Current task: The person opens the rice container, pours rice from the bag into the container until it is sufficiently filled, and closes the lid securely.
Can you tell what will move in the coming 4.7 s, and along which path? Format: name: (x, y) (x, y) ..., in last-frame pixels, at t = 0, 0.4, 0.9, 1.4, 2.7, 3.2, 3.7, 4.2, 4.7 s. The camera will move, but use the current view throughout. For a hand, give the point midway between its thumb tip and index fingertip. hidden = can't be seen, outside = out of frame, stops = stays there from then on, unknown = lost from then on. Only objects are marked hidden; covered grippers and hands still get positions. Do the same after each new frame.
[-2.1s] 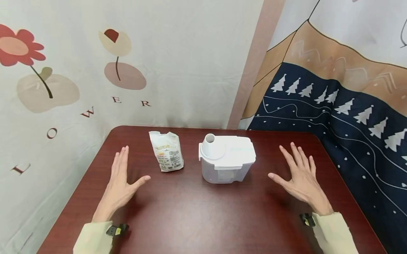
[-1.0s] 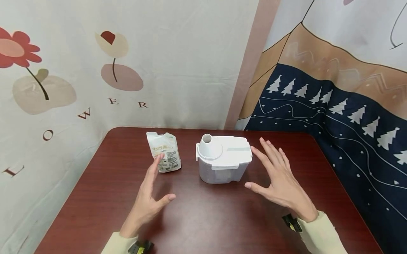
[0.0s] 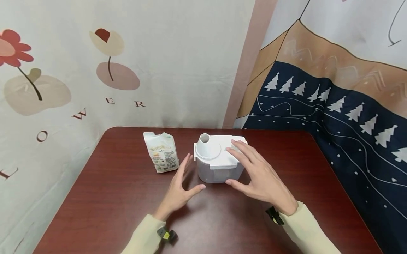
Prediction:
left hand: (191, 171) (197, 167) (199, 165) stops

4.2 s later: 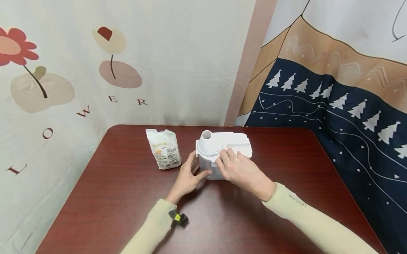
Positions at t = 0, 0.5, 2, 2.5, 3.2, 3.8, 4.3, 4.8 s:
left hand: (201, 161) (201, 161) (201, 162) (201, 162) (200, 160) (200, 160) (197, 157) (194, 155)
right hand: (219, 159) (219, 159) (220, 166) (228, 163) (237, 149) (234, 151) (232, 155) (228, 159)

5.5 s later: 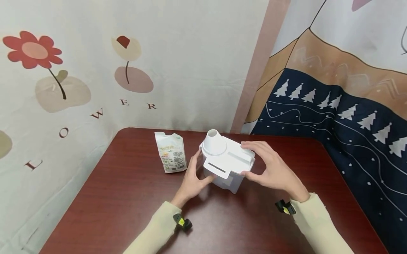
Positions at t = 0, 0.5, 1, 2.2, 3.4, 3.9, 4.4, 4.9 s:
left hand: (203, 162) (206, 164) (205, 162) (206, 163) (205, 161) (203, 165) (209, 170) (207, 168)
right hand: (236, 161) (236, 163) (231, 166) (226, 169) (217, 170) (221, 171) (222, 170) (219, 168)

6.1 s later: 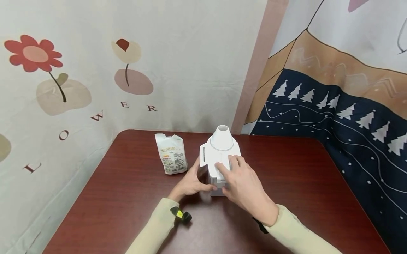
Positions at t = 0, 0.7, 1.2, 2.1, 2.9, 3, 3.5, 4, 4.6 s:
right hand: (217, 176) (219, 173) (218, 174) (216, 178) (222, 169) (222, 169) (222, 170) (218, 170) (219, 172)

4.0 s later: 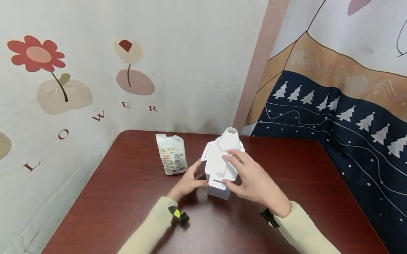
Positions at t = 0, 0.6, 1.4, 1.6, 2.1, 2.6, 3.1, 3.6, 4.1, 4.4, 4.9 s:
left hand: (204, 169) (202, 170) (203, 172) (203, 172) (200, 171) (199, 171) (202, 176) (206, 180) (204, 178) (203, 174) (201, 172)
right hand: (218, 170) (218, 172) (219, 173) (217, 174) (212, 173) (219, 167) (231, 148) (234, 145) (234, 146) (236, 147) (238, 148)

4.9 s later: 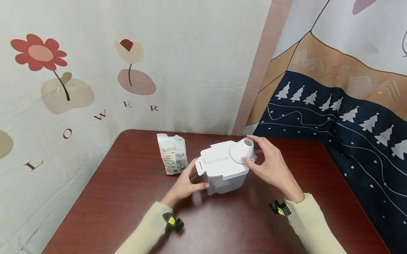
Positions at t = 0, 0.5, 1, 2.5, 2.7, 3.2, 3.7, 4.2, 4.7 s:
right hand: (240, 148) (241, 148) (241, 150) (226, 164) (221, 169) (214, 173) (215, 174) (217, 171) (216, 170)

